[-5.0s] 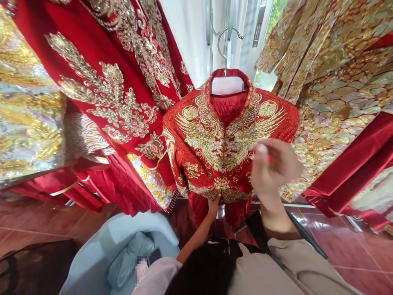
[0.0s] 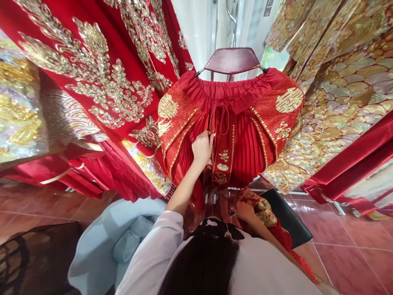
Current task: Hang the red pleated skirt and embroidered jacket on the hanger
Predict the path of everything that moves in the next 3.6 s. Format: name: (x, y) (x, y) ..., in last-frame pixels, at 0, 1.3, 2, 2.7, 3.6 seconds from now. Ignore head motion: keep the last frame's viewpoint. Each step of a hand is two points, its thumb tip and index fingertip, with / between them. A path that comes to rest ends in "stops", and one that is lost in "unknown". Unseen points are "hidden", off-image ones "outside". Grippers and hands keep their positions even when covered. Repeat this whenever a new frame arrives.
red pleated skirt: (227, 135) (233, 138) (233, 140) (228, 137) (228, 152)
right hand: (233, 207)/(237, 209) (229, 122)/(228, 123) (234, 165)/(227, 163) (221, 173)/(224, 179) (300, 79)/(280, 95)

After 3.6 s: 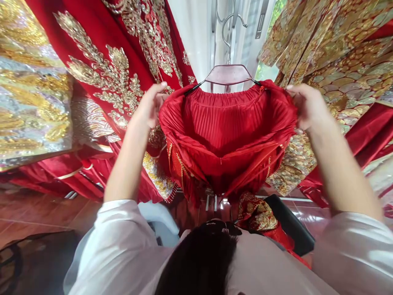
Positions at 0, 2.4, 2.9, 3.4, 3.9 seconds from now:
red pleated skirt: (224, 143) (226, 152) (232, 150) (239, 148) (235, 137)
left hand: (170, 86)/(178, 106) (172, 52)/(174, 37) (251, 91)/(247, 92) (258, 76)/(255, 84) unknown
right hand: (284, 89)/(269, 102) (299, 97)/(297, 105) unknown

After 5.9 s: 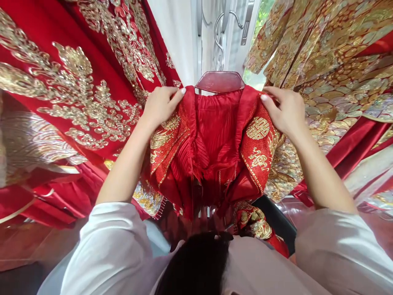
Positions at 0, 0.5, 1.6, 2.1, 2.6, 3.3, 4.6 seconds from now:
red pleated skirt: (215, 147) (216, 148) (216, 150) (216, 153) (215, 151) (218, 145) (220, 141)
left hand: (188, 90)/(176, 105) (182, 94)/(173, 108) (183, 98)/(175, 106) (190, 83)/(183, 98) (182, 99)/(180, 110) (208, 160)/(207, 167) (221, 205)/(220, 194)
right hand: (261, 101)/(259, 97) (289, 98)/(282, 106) (257, 99)/(254, 97) (253, 92)/(260, 106) (260, 101)/(253, 104) (227, 163)/(236, 172) (217, 195)/(217, 196)

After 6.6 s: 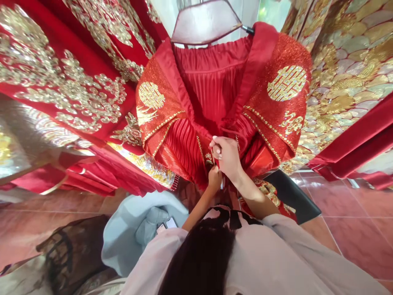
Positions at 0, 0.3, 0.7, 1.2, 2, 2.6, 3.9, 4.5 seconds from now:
red pleated skirt: (221, 119) (221, 115) (223, 120) (221, 121) (217, 124) (216, 122) (216, 123) (214, 129)
right hand: (215, 140)/(213, 148) (212, 138)/(209, 146) (212, 143)/(214, 145) (214, 164)/(215, 170) (208, 158)/(210, 162) (209, 159)/(213, 165) (209, 158)/(212, 165) (251, 111)/(253, 114)

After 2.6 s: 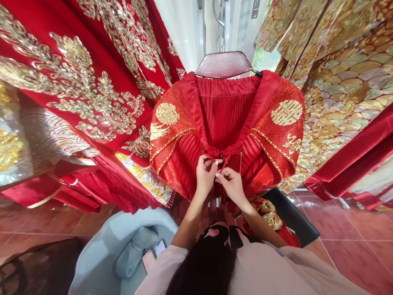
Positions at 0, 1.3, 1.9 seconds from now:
red pleated skirt: (224, 139) (224, 140) (228, 146)
left hand: (216, 163)/(211, 161) (198, 168)/(201, 167) (192, 128)/(186, 135)
right hand: (216, 174)/(220, 180) (217, 173)/(218, 180) (261, 133)/(261, 135)

